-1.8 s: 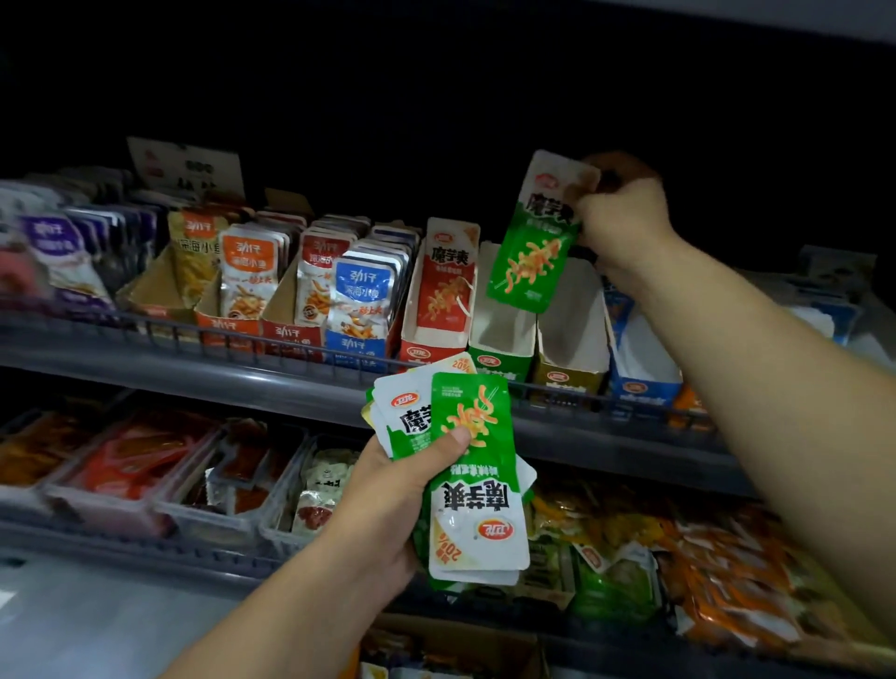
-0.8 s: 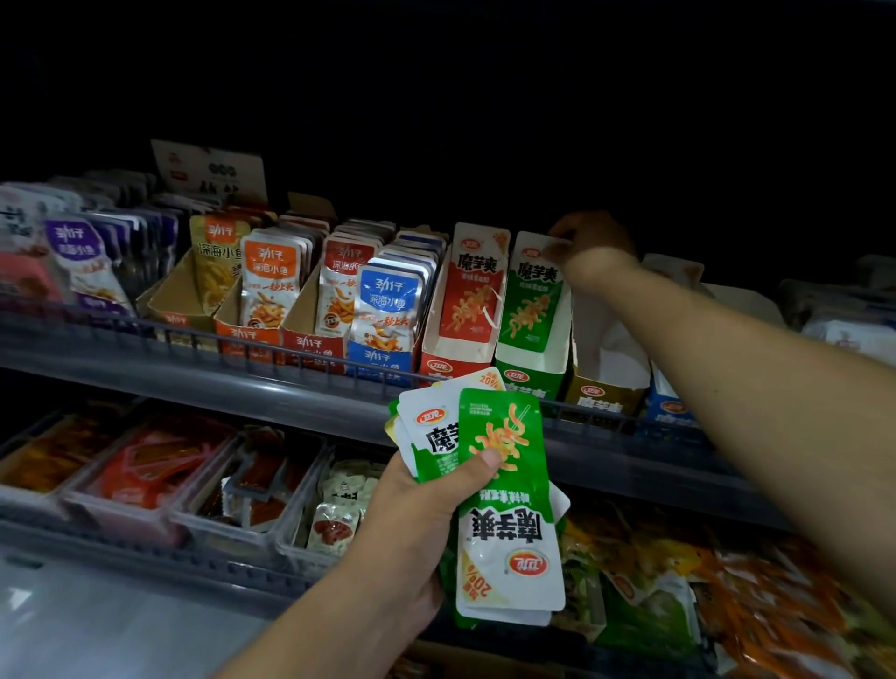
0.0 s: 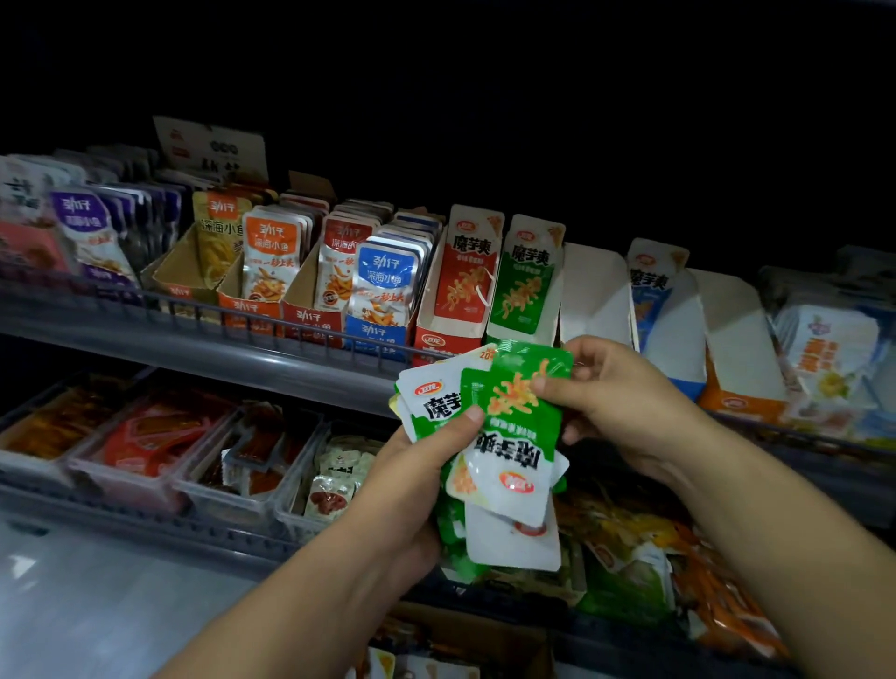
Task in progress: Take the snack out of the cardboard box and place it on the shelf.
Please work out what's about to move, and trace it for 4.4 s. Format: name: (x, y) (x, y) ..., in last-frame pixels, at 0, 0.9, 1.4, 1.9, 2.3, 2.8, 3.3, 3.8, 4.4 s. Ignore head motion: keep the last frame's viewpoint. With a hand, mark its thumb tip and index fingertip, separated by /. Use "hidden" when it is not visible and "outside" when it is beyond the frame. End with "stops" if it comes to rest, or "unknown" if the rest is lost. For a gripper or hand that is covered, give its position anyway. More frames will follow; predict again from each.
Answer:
stack of green snack packets: (462, 462) (471, 463) (460, 428) (460, 427) (460, 428) (459, 429) (465, 450) (459, 464) (443, 450)
green snack packet: (510, 431) (552, 417) (540, 248) (525, 288) (526, 278) stops
small bunch of green snack packets: hidden hidden hidden hidden hidden (491, 452) (574, 305) (501, 429) (508, 438)
left hand: (486, 417)/(492, 398) (487, 419)/(485, 388) (468, 399)/(468, 376) (470, 403)/(470, 379) (470, 410)/(471, 386) (475, 407)/(471, 381) (468, 407)/(483, 408) (455, 418)/(489, 417) (472, 418)/(461, 391)
right hand: (529, 389)/(541, 374) (510, 390)/(510, 353) (557, 220)/(567, 194) (541, 244)/(546, 232) (550, 237)/(553, 224) (489, 366)/(504, 352) (611, 299)/(629, 293) (486, 453)/(491, 393) (497, 470)/(531, 365)

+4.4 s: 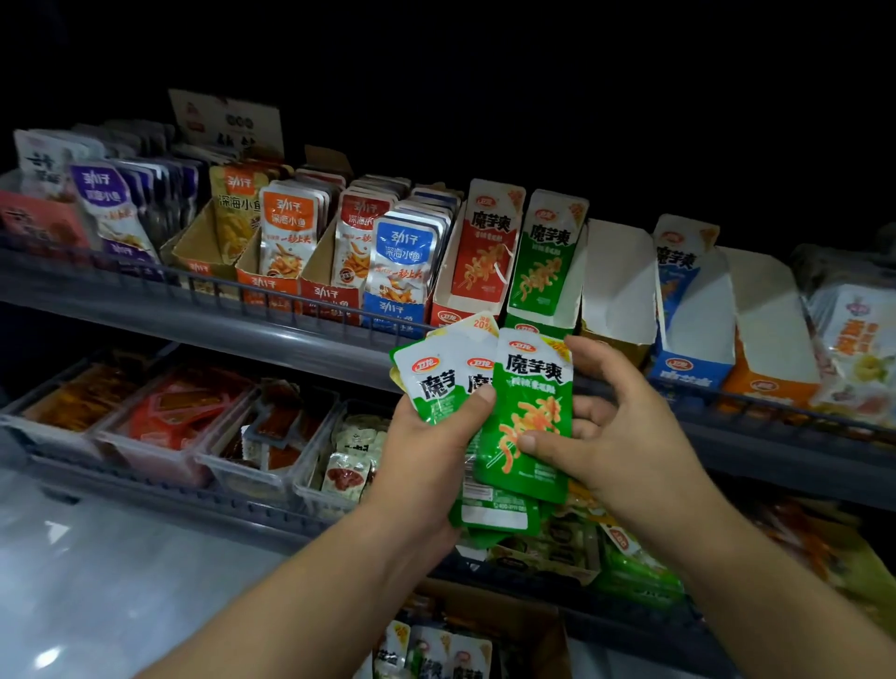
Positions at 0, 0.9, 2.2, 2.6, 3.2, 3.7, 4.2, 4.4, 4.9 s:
stack of green snack packets: (462, 427) (480, 456) (488, 491) (494, 494) (482, 471) (479, 451) (483, 452) (483, 454) (487, 459)
small bunch of green snack packets: (529, 416) (634, 408) (569, 459) (558, 484) (558, 458) (581, 218) (572, 223) (562, 231) (548, 265)
left hand: (492, 395)/(481, 369) (474, 410)/(478, 403) (503, 436)/(498, 427) (523, 450)/(519, 427) (511, 419)/(518, 408) (487, 402)/(494, 401) (495, 406)/(503, 401) (499, 409)/(502, 404) (502, 413)/(505, 410)
right hand: (518, 447)/(553, 343) (617, 388)/(623, 362) (571, 408)/(532, 427) (537, 480)/(544, 416) (548, 403)/(534, 403) (605, 202)/(602, 199) (592, 201)/(593, 178) (584, 212)/(582, 192) (555, 243)/(561, 205)

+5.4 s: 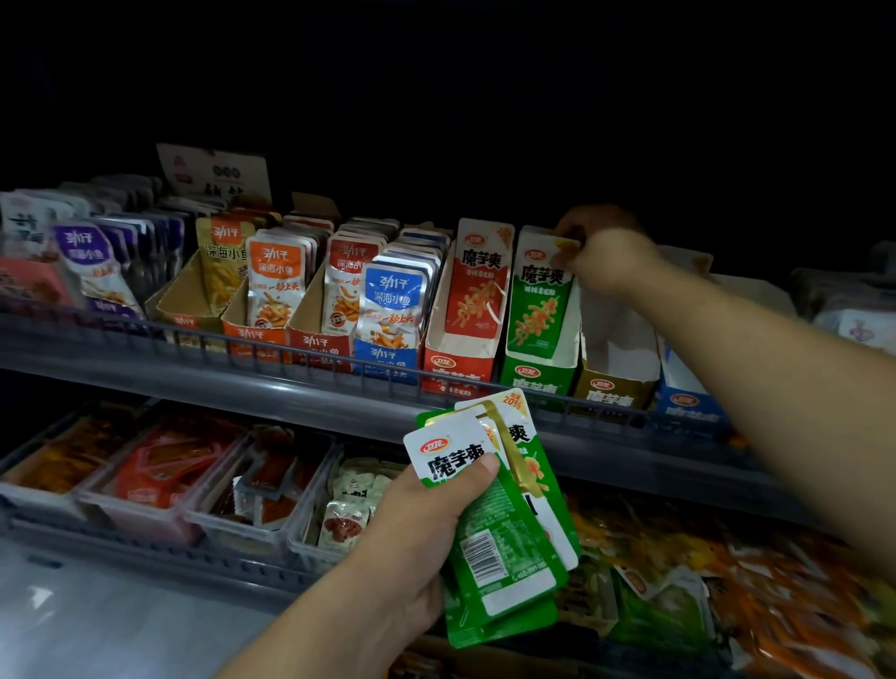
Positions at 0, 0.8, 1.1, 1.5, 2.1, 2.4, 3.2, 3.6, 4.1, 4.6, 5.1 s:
stack of green snack packets: (490, 515) (488, 518) (495, 511) (498, 509) (502, 506) (502, 516) (496, 461) (507, 455) stops
small bunch of green snack packets: hidden (506, 506) (575, 470) (566, 451) (582, 522) (589, 556) (609, 437) (583, 265) (544, 301) stops
gold snack packet: (507, 451) (476, 428) (465, 420) (456, 443) (479, 468) (489, 477) (501, 500) stops
left hand: (503, 469)/(504, 462) (514, 486)/(515, 457) (490, 508)/(506, 461) (514, 510)/(503, 461) (545, 511)/(516, 460) (550, 535)/(533, 479) (491, 476)/(501, 448) (491, 471)/(495, 446) stops
right hand: (556, 262)/(558, 236) (490, 553)/(528, 479) (556, 495)/(552, 458) (557, 492)/(575, 491) (547, 533)/(606, 383) (594, 456)/(589, 459) (655, 358)/(652, 356) (631, 200)/(628, 189) (558, 247)/(556, 241) (557, 247)/(567, 237) (574, 244)/(585, 230)

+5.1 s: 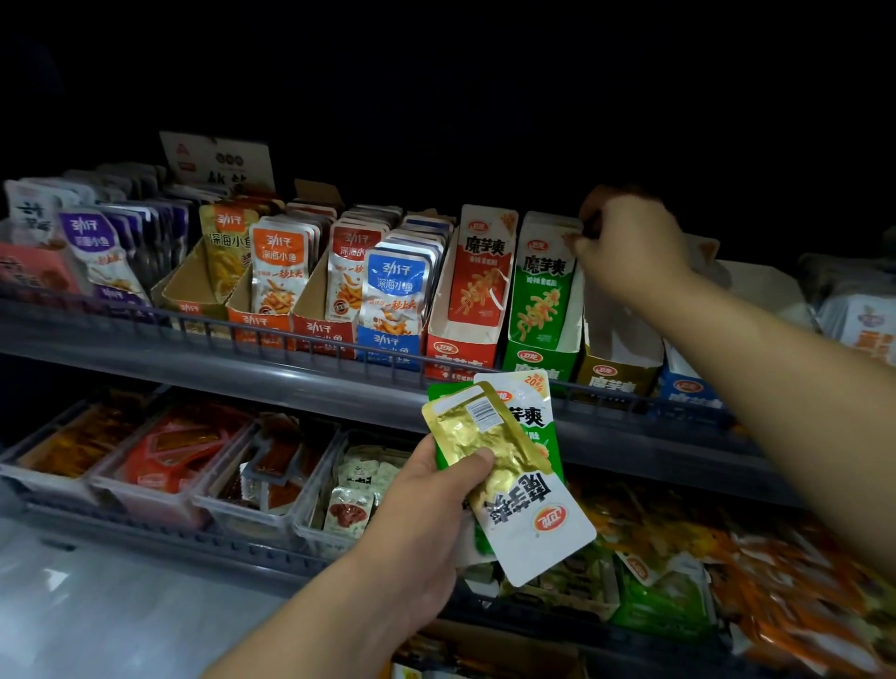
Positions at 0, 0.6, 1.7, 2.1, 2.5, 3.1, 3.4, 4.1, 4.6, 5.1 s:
stack of green snack packets: (512, 441) (465, 453) (546, 499) (593, 502) (641, 519) (617, 511) (633, 518) (622, 544) (594, 551) (573, 527)
gold snack packet: (507, 482) (525, 488) (646, 474) (722, 478) (769, 521) (787, 515) (746, 545) (709, 546) (685, 529) (649, 524)
left hand: (497, 453)/(501, 432) (511, 458)/(502, 428) (542, 494)/(553, 470) (581, 506)/(594, 472) (649, 541)/(641, 488) (603, 513)/(630, 494) (596, 516)/(637, 511) (575, 540)/(645, 539) (601, 556)/(608, 532) (573, 516)/(578, 495)
right hand: (578, 230)/(589, 215) (519, 504)/(546, 453) (673, 468)/(656, 449) (771, 465)/(730, 461) (750, 503)/(781, 473) (772, 483)/(720, 458) (715, 503)/(662, 490) (684, 519)/(630, 511) (660, 507)/(643, 487) (632, 504)/(620, 466)

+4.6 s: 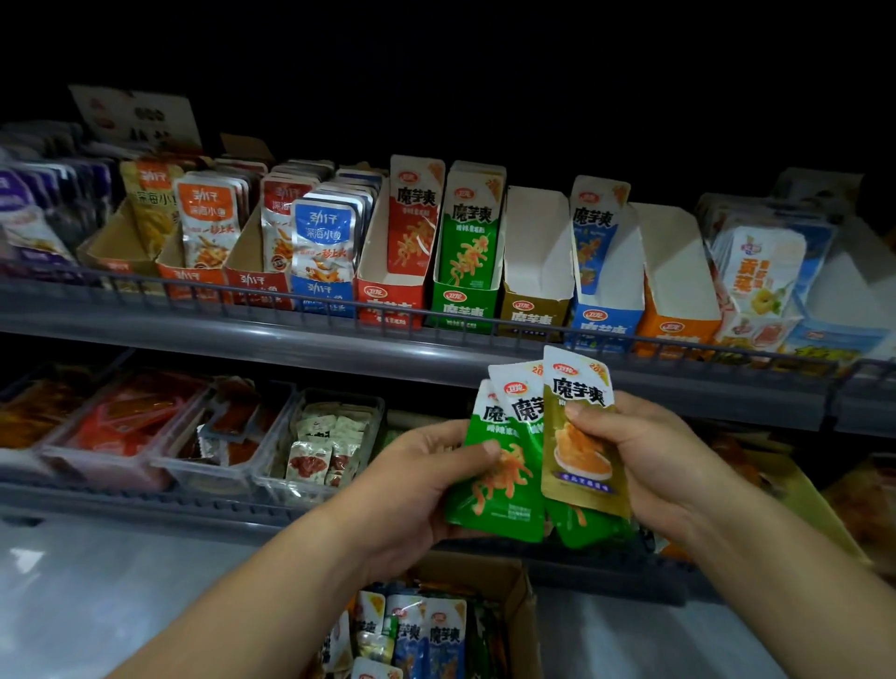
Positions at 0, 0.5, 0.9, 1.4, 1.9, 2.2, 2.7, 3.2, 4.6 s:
stack of green snack packets: (504, 455) (487, 437) (483, 354) (471, 183) (470, 224) (463, 237) (466, 237) stops
gold snack packet: (582, 431) (549, 427) (553, 348) (605, 268) (605, 277) (596, 288) (583, 310) (645, 310) (536, 242)
left hand: (501, 451)/(514, 437) (485, 426)/(491, 410) (476, 331)/(488, 317) (446, 143)/(451, 144) (458, 181)/(454, 171) (452, 217)/(446, 169) (454, 202)/(459, 170) (495, 224)/(492, 199) (511, 292)/(515, 295)
right hand: (561, 414)/(552, 402) (534, 412)/(527, 383) (536, 342)/(542, 304) (615, 250)/(603, 237) (616, 256)/(601, 245) (605, 265)/(597, 254) (594, 289)/(591, 281) (656, 288)/(656, 282) (549, 197)/(555, 181)

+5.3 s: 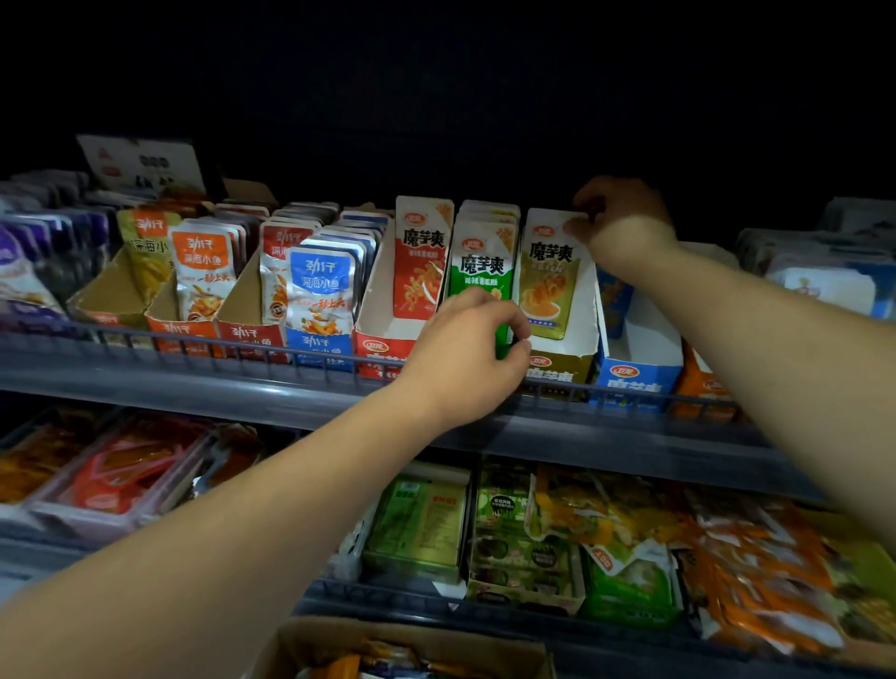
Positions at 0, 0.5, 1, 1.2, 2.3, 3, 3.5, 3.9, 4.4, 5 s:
bunch of orange and gold snack packets: hidden hidden hidden hidden outside outside outside outside (423, 605) (438, 576)
left hand: (527, 338)/(528, 334) (471, 339)/(468, 337) outside outside outside outside outside outside (420, 625)/(443, 614) (427, 589)/(395, 524)
right hand: (568, 220)/(575, 197) (553, 388)/(553, 370) outside outside outside outside outside outside (469, 628)/(473, 596) (537, 497)/(481, 512)

